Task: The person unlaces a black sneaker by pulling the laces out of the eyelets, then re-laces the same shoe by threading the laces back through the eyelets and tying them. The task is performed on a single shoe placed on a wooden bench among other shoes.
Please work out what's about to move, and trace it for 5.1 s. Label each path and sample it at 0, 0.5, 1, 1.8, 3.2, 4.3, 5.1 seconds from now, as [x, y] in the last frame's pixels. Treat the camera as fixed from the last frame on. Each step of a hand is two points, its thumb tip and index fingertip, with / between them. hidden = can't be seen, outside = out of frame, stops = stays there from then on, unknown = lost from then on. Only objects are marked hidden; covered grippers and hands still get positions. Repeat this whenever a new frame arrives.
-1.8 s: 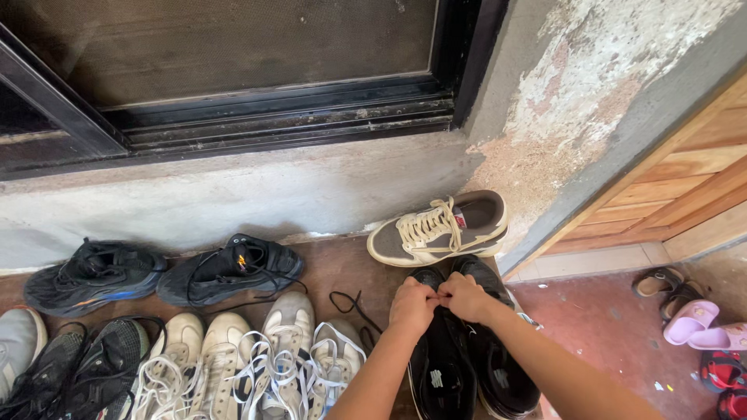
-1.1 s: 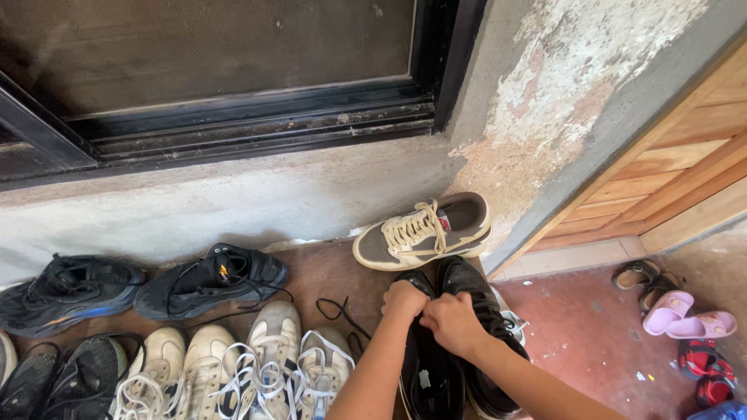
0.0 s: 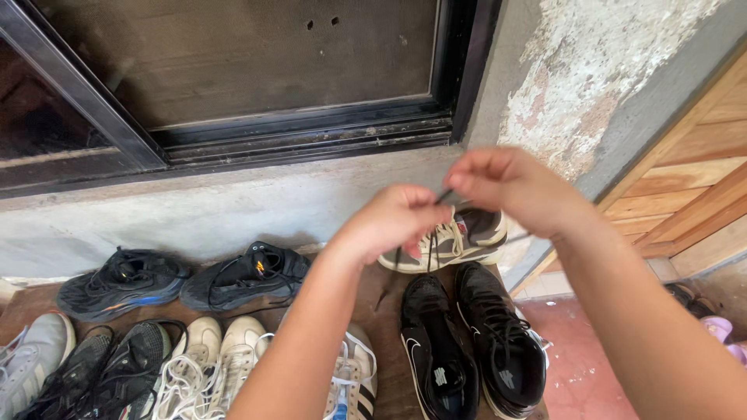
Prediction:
black shoelace: [435, 228] [359, 182] [420, 210] [416, 297] [371, 278] [372, 282] [374, 285]
left hand: [451, 212]/[449, 218] [318, 95]/[325, 109] [417, 178]/[418, 195] [431, 279]/[438, 284] [399, 312]/[401, 305] [425, 333]/[403, 327] [414, 330]/[405, 321]
right hand: [456, 183]/[450, 186] [479, 231]/[468, 249] [415, 228]/[403, 231] [432, 281]/[430, 270] [436, 318]/[435, 315] [410, 318]/[410, 320] [428, 326]/[421, 317]

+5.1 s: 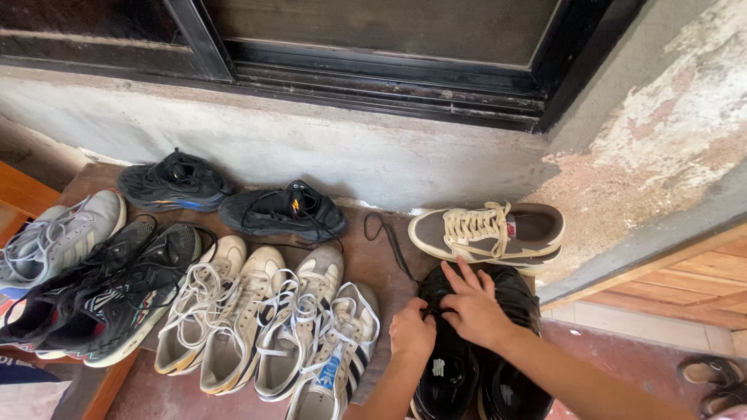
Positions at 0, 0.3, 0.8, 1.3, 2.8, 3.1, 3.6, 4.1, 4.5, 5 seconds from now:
black shoelace: [402, 261] [403, 263] [404, 266] [409, 267] [407, 264] [404, 267] [406, 266] [412, 269] [454, 311] [534, 265]
left hand: [429, 319]/[422, 306] [429, 317]/[421, 307] [425, 316]/[418, 304] [428, 317]/[422, 304] [434, 306]/[433, 304] [431, 308]/[428, 312] [435, 322]/[426, 307] [439, 308]/[424, 299] [447, 277]/[446, 281] [523, 229]/[524, 223]
right hand: [445, 321]/[441, 309] [446, 324]/[447, 312] [543, 302]/[539, 300] [455, 323]/[454, 313] [448, 301]/[445, 302] [450, 321]/[450, 320] [447, 321]/[446, 319] [474, 351]/[478, 338] [478, 324]/[477, 320] [612, 208]/[604, 220]

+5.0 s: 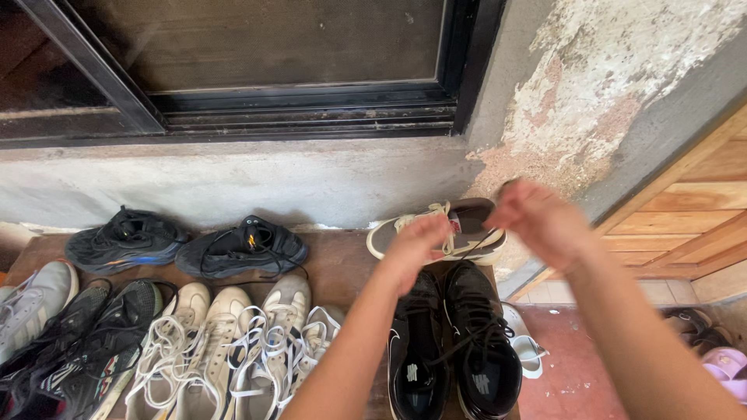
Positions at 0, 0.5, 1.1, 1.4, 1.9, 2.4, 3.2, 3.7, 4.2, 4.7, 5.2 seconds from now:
black shoelace: [461, 254] [548, 235] [554, 267] [456, 300] [447, 305] [444, 313] [437, 322] [429, 321] [431, 320] [430, 314] [365, 286]
left hand: [447, 224]/[451, 218] [415, 330]/[413, 328] [423, 324]/[425, 317] [425, 325]/[427, 317] [424, 325]/[427, 316] [435, 305]/[425, 324] [436, 312]/[426, 322] [424, 329]/[429, 321] [421, 322]/[425, 318] [424, 322]/[425, 317] [309, 272]/[309, 274]
right hand: [510, 191]/[505, 202] [719, 109]/[702, 116] [673, 138]/[660, 128] [478, 294]/[469, 289] [455, 297]/[458, 300] [453, 304]/[452, 306] [444, 316]/[446, 315] [442, 321]/[439, 317] [446, 324]/[433, 309] [441, 318]/[429, 301] [444, 327]/[421, 310]

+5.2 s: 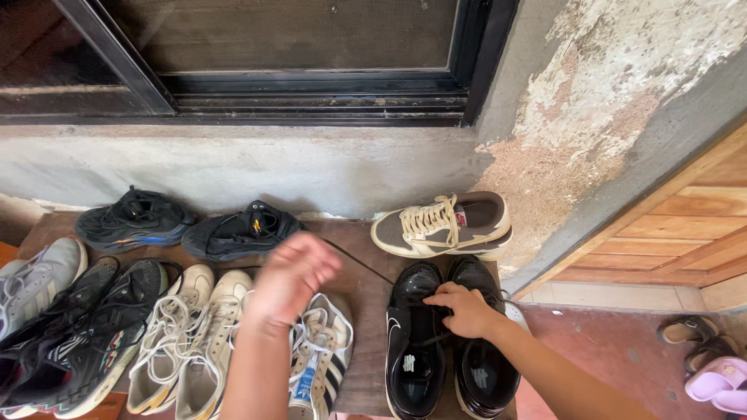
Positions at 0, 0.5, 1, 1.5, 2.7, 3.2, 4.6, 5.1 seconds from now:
black sneaker with white swoosh: [417, 342] [417, 367] [406, 344] [409, 349] [412, 355] [413, 353] [403, 343] [403, 343]
black shoelace: [373, 271] [385, 322] [359, 302] [360, 313] [363, 318] [367, 313] [392, 309] [392, 301]
left hand: [319, 252]/[319, 254] [427, 338]/[423, 316] [387, 307]/[404, 316] [404, 319]/[411, 322] [411, 357]/[408, 356] [414, 330]/[405, 332] [395, 302]/[394, 307] [339, 235]/[341, 240]
right hand: [448, 321]/[426, 303] [382, 317]/[386, 319] [427, 324]/[429, 308] [424, 303]/[435, 302] [436, 317]/[439, 316] [442, 308]/[437, 309] [433, 315]/[441, 323] [463, 312]/[472, 318]

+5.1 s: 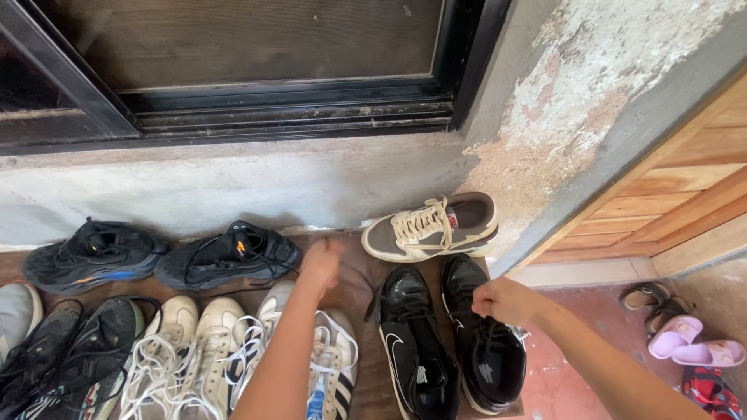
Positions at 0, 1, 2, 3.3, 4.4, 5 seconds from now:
black sneaker with white swoosh: [414, 346] [414, 346] [430, 344] [430, 351] [411, 351] [412, 353]
black shoelace: [403, 306] [495, 265] [383, 300] [377, 300] [373, 306] [363, 342]
left hand: [338, 246]/[340, 250] [390, 284]/[393, 286] [426, 319]/[426, 323] [435, 330]/[433, 319] [412, 355]/[419, 328] [407, 346]/[416, 347]
right hand: [475, 307]/[483, 311] [617, 242]/[618, 253] [476, 280]/[470, 281] [443, 318]/[445, 315] [415, 333]/[423, 340] [433, 344]/[431, 322]

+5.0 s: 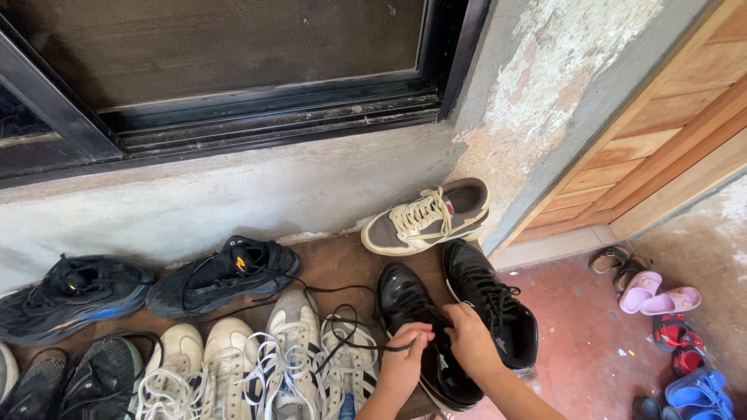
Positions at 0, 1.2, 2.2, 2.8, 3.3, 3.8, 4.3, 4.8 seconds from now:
black shoelace: [379, 338] [402, 311] [367, 303] [369, 326] [392, 302] [380, 313] [377, 321] [378, 319]
left hand: [423, 334]/[431, 334] [395, 308]/[391, 285] [373, 293]/[364, 309] [356, 307]/[358, 315] [396, 336]/[395, 340] [390, 328]/[391, 322] [395, 328]/[391, 322] [398, 328]/[389, 321]
right hand: [448, 327]/[444, 307] [416, 303]/[414, 303] [385, 292]/[383, 287] [401, 284]/[388, 255] [393, 254]/[389, 253] [420, 307]/[418, 305] [412, 331]/[409, 326] [423, 327]/[418, 324]

